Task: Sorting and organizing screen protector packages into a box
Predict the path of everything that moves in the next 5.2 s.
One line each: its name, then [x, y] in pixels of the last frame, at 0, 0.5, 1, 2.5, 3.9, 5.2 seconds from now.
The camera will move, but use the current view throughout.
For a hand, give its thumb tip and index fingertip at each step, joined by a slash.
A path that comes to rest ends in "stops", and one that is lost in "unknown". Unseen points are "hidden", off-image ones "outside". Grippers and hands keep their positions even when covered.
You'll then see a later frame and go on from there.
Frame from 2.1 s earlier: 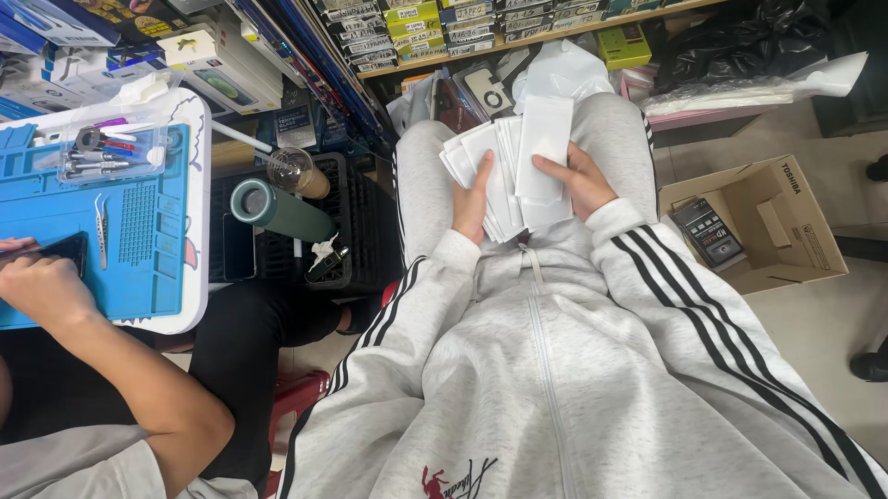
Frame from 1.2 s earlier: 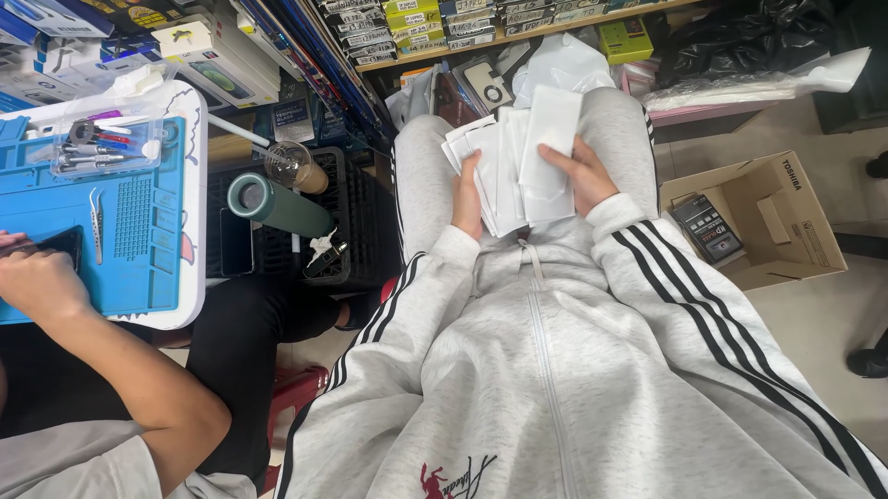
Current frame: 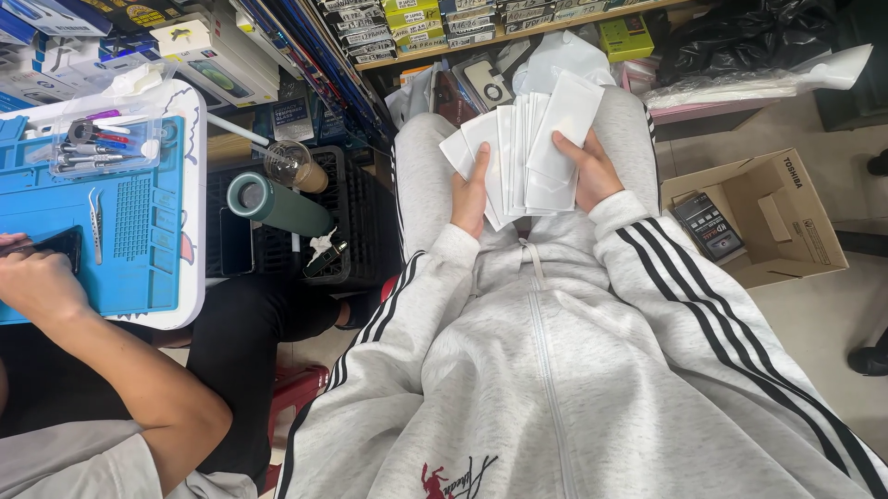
stack of white screen protector sleeves: [511, 161] [509, 164] [543, 138] [511, 179] [508, 178] [522, 221]
single white protector sleeve: [565, 125] [557, 131] [589, 115] [521, 154] [576, 141] [540, 175]
left hand: [492, 139]/[487, 142] [475, 138]/[475, 139] [460, 143]/[459, 141] [506, 150]/[523, 151] [497, 154]/[454, 121] [545, 174]/[541, 176]
right hand: [549, 132]/[563, 114] [542, 138]/[555, 118] [578, 113]/[587, 107] [517, 164]/[520, 138] [586, 134]/[603, 92] [595, 103]/[599, 98]

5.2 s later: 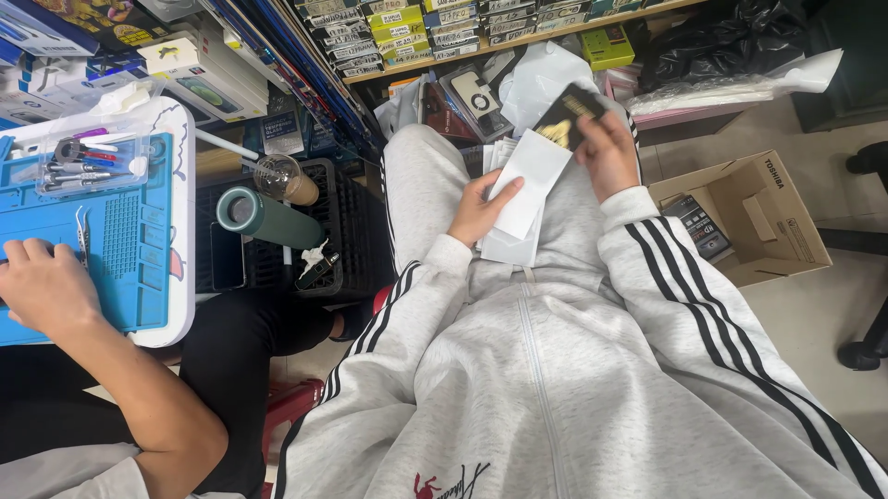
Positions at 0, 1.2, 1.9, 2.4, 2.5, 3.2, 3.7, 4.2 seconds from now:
single white protector sleeve: [527, 183] [502, 183] [510, 192] [509, 193] [513, 196] [506, 188] [499, 180] [505, 186]
black and gold screen protector: [569, 119] [523, 131] [537, 143] [536, 142] [542, 147] [530, 138] [517, 129] [528, 135]
left hand: [532, 182]/[528, 184] [498, 161]/[501, 155] [503, 169]/[513, 168] [508, 167]/[514, 163] [513, 169]/[519, 165] [496, 166]/[507, 166] [490, 160]/[492, 152] [500, 164]/[503, 156]
right hand: [578, 112]/[581, 107] [529, 156]/[506, 146] [556, 129]/[551, 101] [531, 152]/[516, 135] [554, 127]/[555, 98] [549, 133]/[557, 98] [526, 156]/[506, 158] [521, 157]/[514, 132]

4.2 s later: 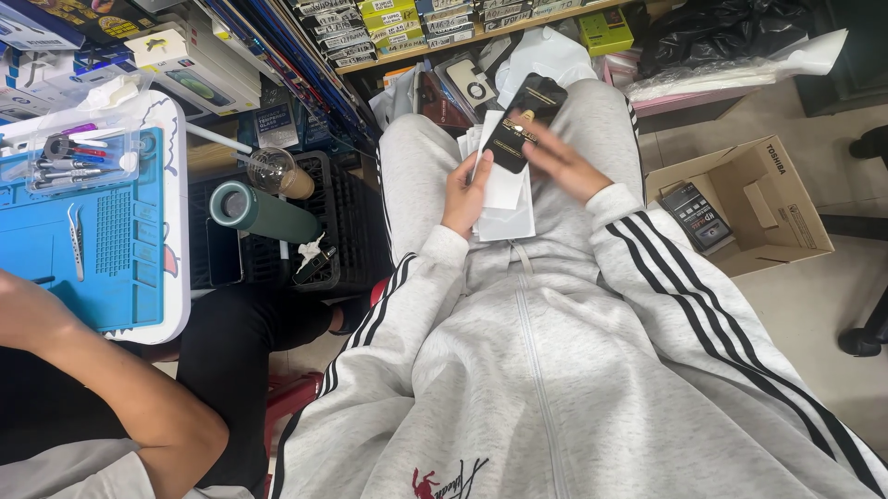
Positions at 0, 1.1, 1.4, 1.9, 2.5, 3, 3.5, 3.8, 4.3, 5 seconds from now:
stack of white screen protector sleeves: [505, 212] [507, 216] [505, 216] [509, 214] [510, 199] [513, 204] [512, 208] [514, 209] [510, 201] [495, 197]
single white protector sleeve: [502, 175] [510, 183] [505, 182] [512, 177] [509, 195] [508, 201] [510, 199] [510, 202] [506, 194] [530, 155]
black and gold screen protector: [524, 122] [536, 135] [533, 130] [540, 117] [559, 99] [543, 117] [554, 117] [543, 128] [521, 140] hidden
left hand: [497, 152]/[499, 144] [507, 159]/[512, 153] [501, 157]/[504, 151] [497, 152]/[506, 148] [513, 160]/[516, 168] [513, 162]/[518, 165] [513, 164]/[520, 161] [519, 166]/[523, 165] [501, 158]/[512, 159] [492, 153]/[496, 148]
right hand: [517, 144]/[510, 119] [550, 111]/[567, 75] [523, 138]/[505, 130] [546, 118]/[549, 111] [560, 109]/[568, 101] [541, 127]/[544, 117] [559, 126]/[561, 121] [546, 139]/[547, 132] [532, 144]/[536, 106] [554, 126]/[557, 103]

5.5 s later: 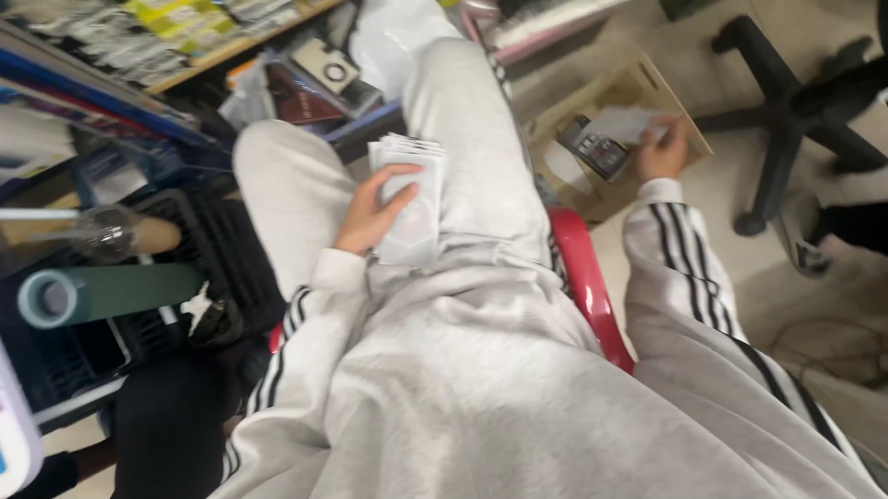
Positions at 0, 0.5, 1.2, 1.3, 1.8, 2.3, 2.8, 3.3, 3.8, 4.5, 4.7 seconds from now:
single white protector sleeve: [624, 128] [569, 160] [571, 162] [571, 162] [570, 161] [566, 163] [566, 164] [567, 168] [570, 167] [604, 182] [604, 182]
left hand: [415, 186]/[419, 168] [420, 185]/[421, 163] [427, 184]/[427, 165] [427, 183]/[428, 164] [423, 183]/[424, 163] [419, 185]/[420, 165] [416, 186]/[417, 167] [418, 189]/[419, 169] [403, 182]/[402, 161] [397, 170]/[385, 140] [396, 168]/[387, 139]
right hand: [650, 132]/[660, 120] [577, 187]/[585, 178] [569, 195]/[581, 184] [568, 196]/[582, 183] [563, 193]/[584, 181] [566, 192]/[588, 184] [566, 187]/[587, 184] [567, 187]/[589, 186] [577, 180]/[600, 178] [402, 136]/[400, 118] [409, 143]/[416, 114]

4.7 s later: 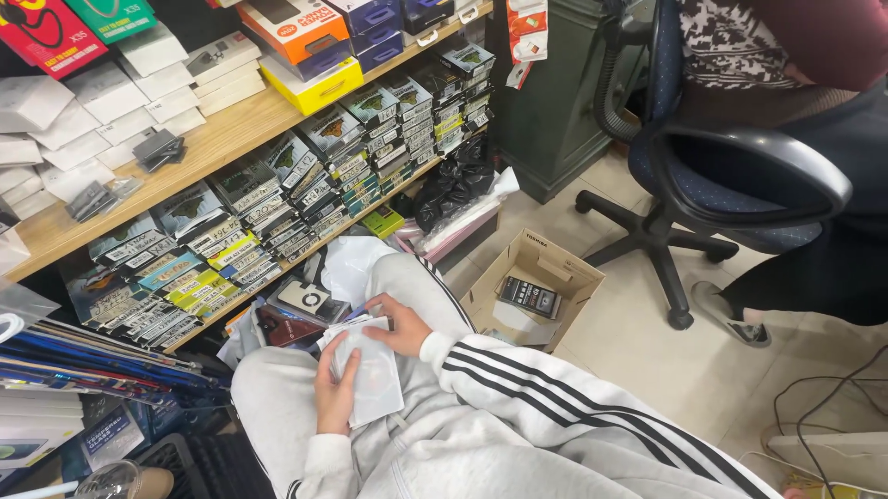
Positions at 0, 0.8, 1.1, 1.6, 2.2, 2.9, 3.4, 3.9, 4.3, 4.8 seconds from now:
black and red HD Glass screen protector: hidden hidden [368, 311] [373, 295] [358, 299] [380, 278] [357, 310] [347, 309] [354, 313] [362, 316]
left hand: [356, 351]/[347, 332] [360, 355]/[365, 350] [366, 356]/[370, 351] [368, 350]/[366, 343] [363, 348]/[366, 345] [355, 346]/[357, 342] [351, 349]/[355, 342] [341, 347]/[344, 339] [347, 348]/[350, 340] [356, 348]/[357, 340]
right hand: [365, 331]/[366, 311] [363, 323]/[368, 323] [374, 301]/[378, 302] [383, 283]/[382, 289] [365, 299]/[364, 304] [389, 268]/[387, 268] [370, 296]/[362, 267] [349, 330]/[334, 328] [340, 328]/[336, 307] [363, 293]/[362, 266]

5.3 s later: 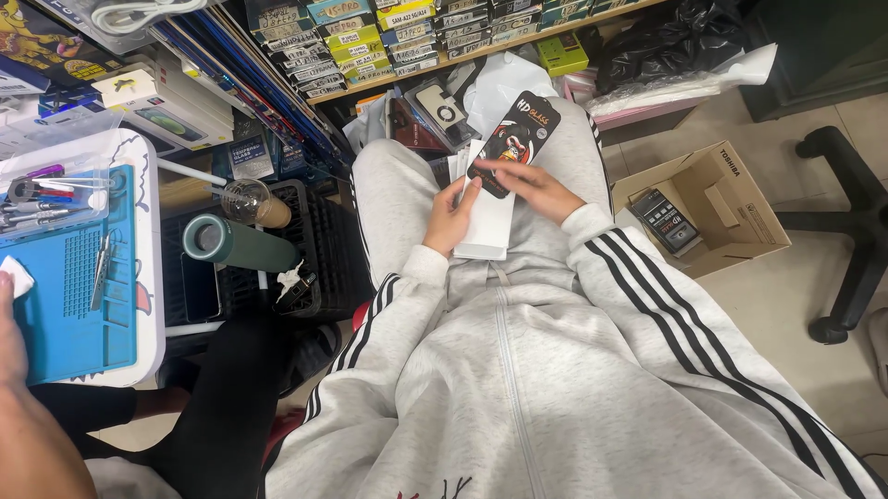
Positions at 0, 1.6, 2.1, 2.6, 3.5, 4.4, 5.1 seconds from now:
stack of white screen protector sleeves: [484, 213] [482, 209] [486, 206] [486, 206] [473, 199] [483, 209] [484, 211]
black and red HD Glass screen protector: [513, 144] [504, 142] [510, 139] [509, 139] [484, 128] [509, 142] [511, 145]
left hand: [483, 180]/[487, 175] [479, 174]/[480, 168] [481, 175]/[484, 168] [473, 175]/[482, 173] [462, 173]/[467, 167] [481, 175]/[485, 172] [483, 176]/[488, 172]

